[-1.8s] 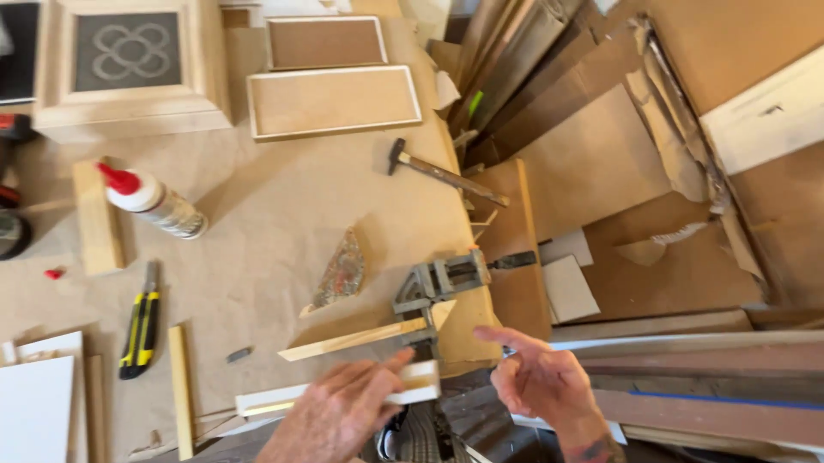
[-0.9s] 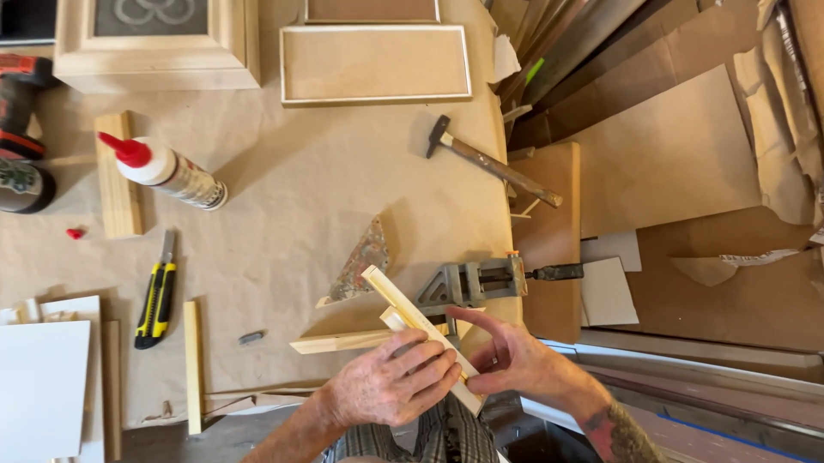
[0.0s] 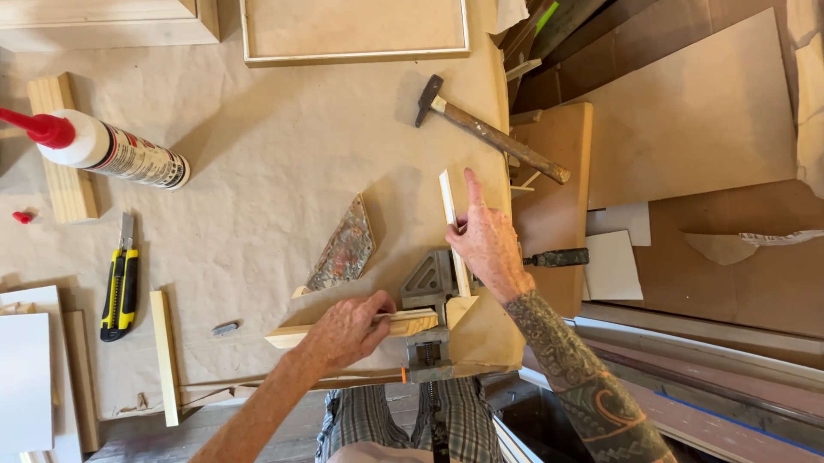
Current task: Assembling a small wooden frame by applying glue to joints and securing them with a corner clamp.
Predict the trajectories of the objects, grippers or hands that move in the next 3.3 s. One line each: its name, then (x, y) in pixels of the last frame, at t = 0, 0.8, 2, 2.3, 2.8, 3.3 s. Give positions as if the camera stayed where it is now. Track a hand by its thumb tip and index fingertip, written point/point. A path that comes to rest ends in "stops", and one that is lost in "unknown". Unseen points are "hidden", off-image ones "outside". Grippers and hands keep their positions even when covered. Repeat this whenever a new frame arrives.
paint-stained triangular block: (344, 251) (344, 251) (428, 266) (433, 268) stops
left hand: (390, 324)/(389, 313) (383, 340)/(401, 317) (404, 279)/(406, 245) (407, 283)/(410, 250) (409, 284)/(413, 251) (413, 290)/(417, 254)
right hand: (451, 229)/(467, 171) (446, 229)/(456, 180) (446, 225)/(469, 192) stops

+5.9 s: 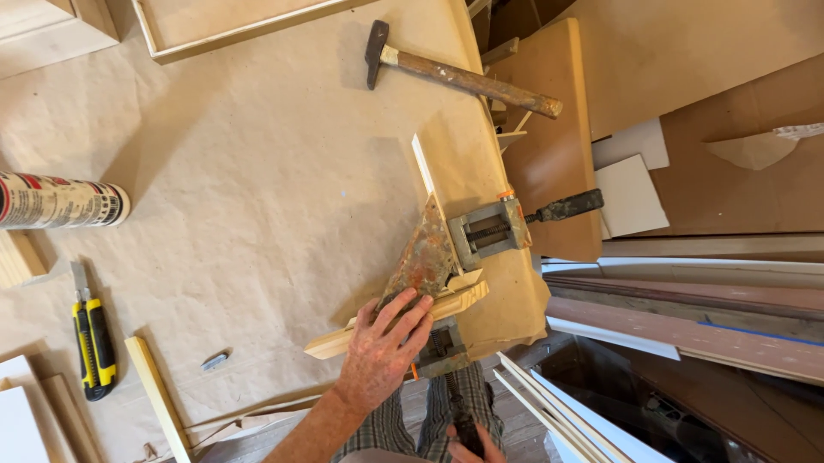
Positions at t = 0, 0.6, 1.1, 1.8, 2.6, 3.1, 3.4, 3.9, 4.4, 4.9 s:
paint-stained triangular block: (424, 260) (425, 255) (428, 256) (427, 241) stops
metal corner clamp with black screw handles: (467, 255) (472, 253) (473, 251) (470, 244) (470, 244) (471, 246) (470, 244) (471, 243) (470, 240) (467, 237)
left hand: (421, 326)/(432, 318) (420, 322)/(428, 316) (422, 326)/(431, 319) (450, 323)/(455, 271) (450, 316)/(464, 273) (450, 313)/(459, 278) stops
right hand: (469, 425)/(454, 418) (454, 428)/(471, 412) (432, 407)/(455, 431) (417, 169)/(417, 145) (442, 192)/(437, 163) (570, 197)/(558, 204) (581, 217)/(565, 200) (576, 218)/(561, 201) (568, 221)/(558, 194) (553, 221)/(550, 205)

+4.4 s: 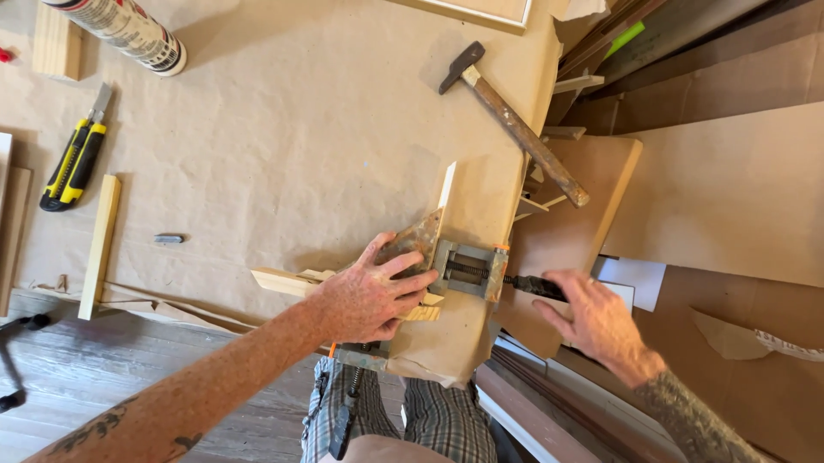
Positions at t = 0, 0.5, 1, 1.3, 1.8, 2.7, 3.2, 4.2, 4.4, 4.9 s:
paint-stained triangular block: (413, 243) (414, 240) (414, 237) (416, 238) (413, 242) (411, 239) (413, 240) (395, 263) stops
thick mitred pine batten: (345, 296) (346, 295) (346, 295) (346, 294) (340, 298) (348, 301) (350, 304) (327, 301) stops
left hand: (396, 313)/(418, 289) (397, 313)/(419, 289) (402, 316)/(415, 290) (402, 317)/(415, 289) (399, 321)/(416, 293) (410, 318)/(413, 292) (410, 311)/(419, 293) (304, 285)/(312, 282) (306, 284)/(317, 279) (304, 286)/(319, 272)
right hand: (542, 299)/(548, 272) (530, 292)/(535, 277) (518, 283)/(541, 282) (520, 283)/(537, 287) (510, 287)/(533, 298) (351, 392)/(350, 417) (347, 427)/(368, 423) (350, 327)/(389, 314) stops

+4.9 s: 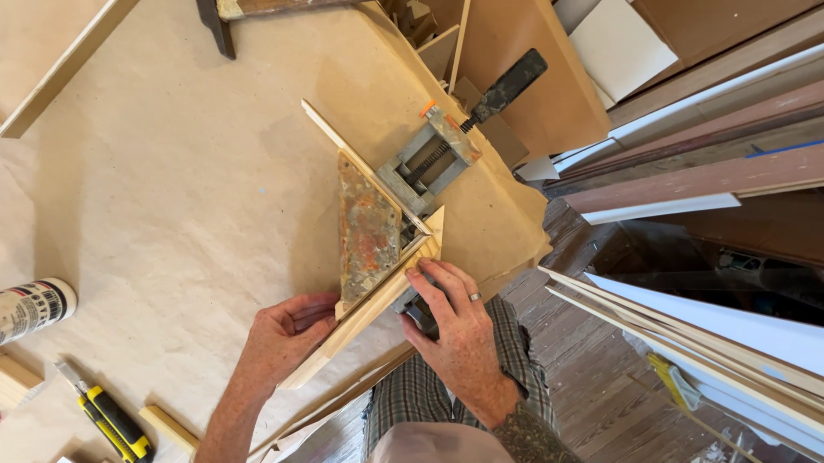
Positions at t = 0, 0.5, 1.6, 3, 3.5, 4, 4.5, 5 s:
short thin mitred wood strip: (384, 275) (380, 273) (378, 273) (402, 263) hidden hidden hidden hidden
paint-stained triangular block: (367, 231) (367, 231) (367, 231) (367, 231) (353, 203) (353, 201) (349, 198) (349, 193)
thick mitred pine batten: (360, 316) (358, 315) (361, 313) (389, 292) (366, 314) (364, 315) (364, 312) (371, 307)
left hand: (337, 322)/(339, 299) (336, 320)/(337, 298) (331, 320)/(334, 298) (412, 278)/(422, 237) (433, 281)/(431, 249) (404, 278)/(428, 233) (397, 277)/(420, 241) (405, 267)/(431, 228)

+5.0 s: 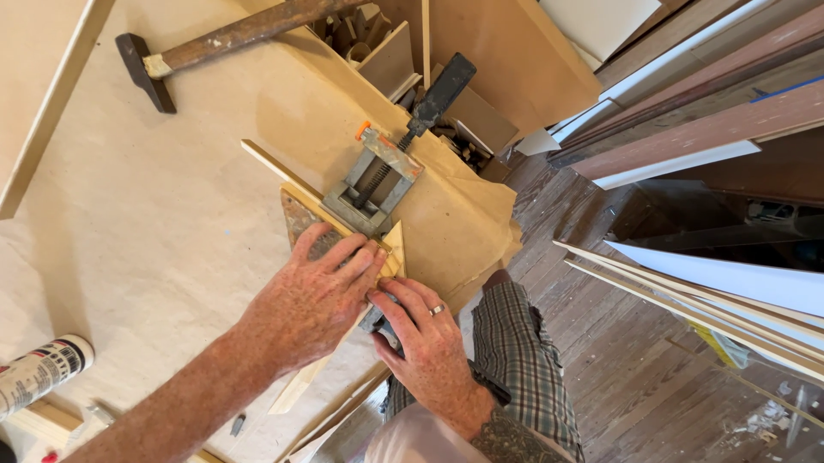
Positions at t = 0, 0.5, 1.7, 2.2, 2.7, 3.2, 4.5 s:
paint-stained triangular block: (305, 225) (305, 226) (324, 264) (324, 264) (324, 264) (324, 264) (302, 226)
left hand: (362, 294)/(382, 251) (370, 297)/(382, 254) (313, 353)/(316, 321) (314, 349)/(320, 325) (316, 349)/(323, 327) (310, 348)/(316, 321) (365, 309)/(380, 258)
right hand: (376, 328)/(374, 293) (378, 332)/(375, 285) (377, 335)/(379, 272) stops

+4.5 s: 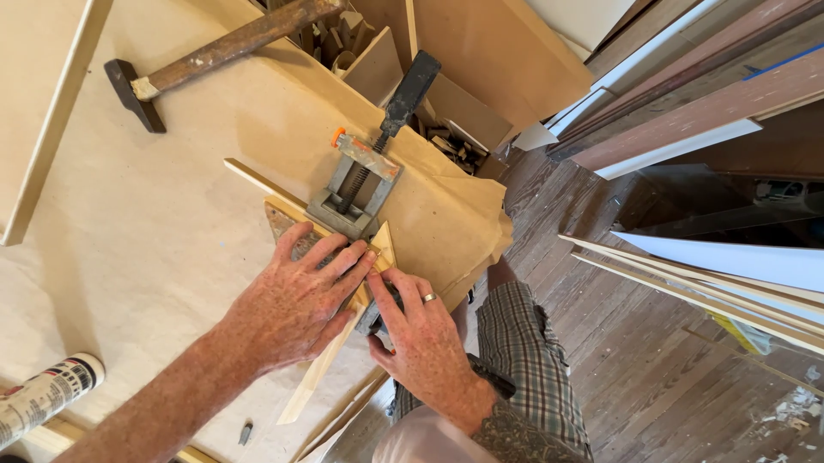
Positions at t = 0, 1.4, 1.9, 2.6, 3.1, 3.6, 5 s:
paint-stained triangular block: (290, 231) (289, 232) (291, 233) (288, 232) (289, 234) (292, 232) (305, 297)
thick mitred pine batten: (333, 342) (336, 337) (337, 337) (335, 338) (336, 338) (338, 338) (327, 404)
left hand: (354, 311)/(366, 259) (357, 310)/(369, 254) (357, 311)/(371, 251) (357, 309)/(370, 251) (356, 309)/(372, 250) (358, 313)/(371, 253) (556, 414)/(589, 278)
right hand: (370, 337)/(371, 274) (476, 357)/(469, 378) (451, 379)/(469, 364) (385, 318)/(407, 231) (462, 297)/(477, 256) (380, 253)/(385, 190) (612, 331)/(618, 256)

